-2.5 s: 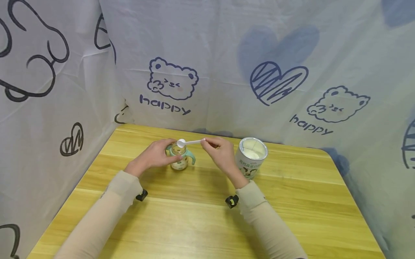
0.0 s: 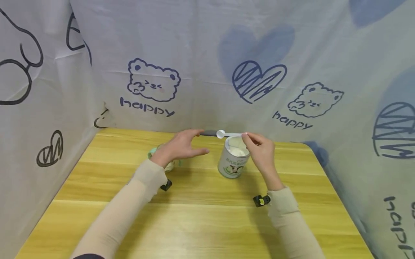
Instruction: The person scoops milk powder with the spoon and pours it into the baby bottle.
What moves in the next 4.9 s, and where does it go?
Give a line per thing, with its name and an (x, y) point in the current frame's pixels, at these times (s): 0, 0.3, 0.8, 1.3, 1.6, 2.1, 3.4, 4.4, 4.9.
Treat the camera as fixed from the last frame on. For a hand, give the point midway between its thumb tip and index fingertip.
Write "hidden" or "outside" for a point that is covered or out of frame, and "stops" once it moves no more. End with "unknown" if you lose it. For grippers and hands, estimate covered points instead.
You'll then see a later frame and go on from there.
white plastic measuring spoon: (230, 135) (236, 136) (241, 139) (244, 146) (245, 146) (244, 148) (243, 152) stops
left hand: (206, 140) (212, 140) (219, 142) (225, 144) (228, 144) stops
right hand: (240, 134) (246, 136) (252, 140) (254, 144) (254, 145) (251, 148) (246, 149) stops

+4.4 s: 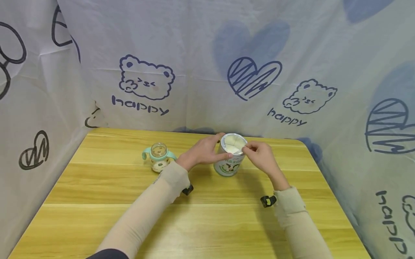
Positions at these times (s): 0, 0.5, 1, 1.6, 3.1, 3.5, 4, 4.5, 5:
white plastic measuring spoon: (239, 151) (239, 150) (239, 148) (239, 146) (242, 135) (231, 132) (217, 130) (207, 131) (197, 131)
right hand: (240, 149) (242, 150) (246, 145) (248, 143) (253, 137) (242, 132) (229, 130) (218, 129) (209, 129)

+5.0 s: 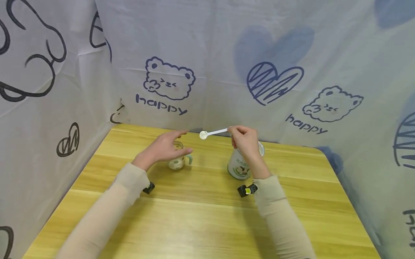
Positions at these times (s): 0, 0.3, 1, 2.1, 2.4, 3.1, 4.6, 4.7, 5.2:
white plastic measuring spoon: (214, 132) (206, 132) (194, 136) (184, 142) stops
left hand: (189, 140) (185, 143) (177, 147) stops
right hand: (225, 131) (218, 131) (205, 132) (193, 138) (190, 140) (190, 144) (189, 150) (188, 151) (191, 146)

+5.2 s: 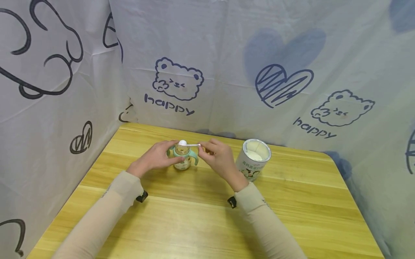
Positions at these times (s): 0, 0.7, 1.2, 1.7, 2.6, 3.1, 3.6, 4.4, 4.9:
white plastic measuring spoon: (190, 145) (190, 146) (188, 149) (188, 149) (206, 136) (229, 133) (249, 136) (267, 143) (266, 150)
right hand: (198, 146) (198, 146) (196, 150) (196, 151) (216, 135) (239, 132) (260, 137) (277, 144) (272, 151)

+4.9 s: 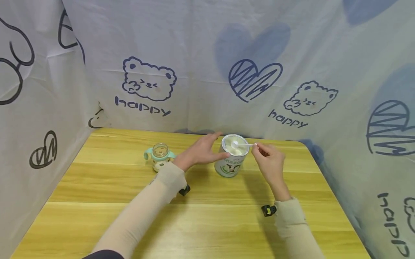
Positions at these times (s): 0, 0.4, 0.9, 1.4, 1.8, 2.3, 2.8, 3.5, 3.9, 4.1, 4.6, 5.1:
white plastic measuring spoon: (244, 145) (238, 148) (236, 149) (234, 149) (234, 151) (234, 152) (236, 153) (236, 152) (238, 149) stops
right hand: (250, 145) (241, 149) (240, 147) (238, 149) (236, 150) (234, 151) (236, 152) (237, 151) (242, 147) (244, 145) stops

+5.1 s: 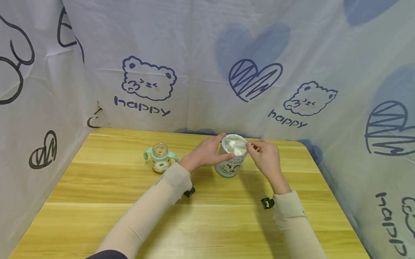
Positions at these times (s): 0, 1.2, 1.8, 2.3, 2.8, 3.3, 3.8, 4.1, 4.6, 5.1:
white plastic measuring spoon: (239, 146) (243, 142) (239, 136) (224, 134) (208, 134) (194, 136) (183, 138) (177, 139) (170, 143) (168, 143)
left hand: (228, 143) (227, 143) (216, 136) (199, 136) (182, 138) (169, 143) (164, 148) (162, 150) stops
right hand: (245, 143) (251, 140) (248, 135) (234, 132) (217, 132) (202, 134) (192, 135) (187, 136) (180, 139) (176, 140)

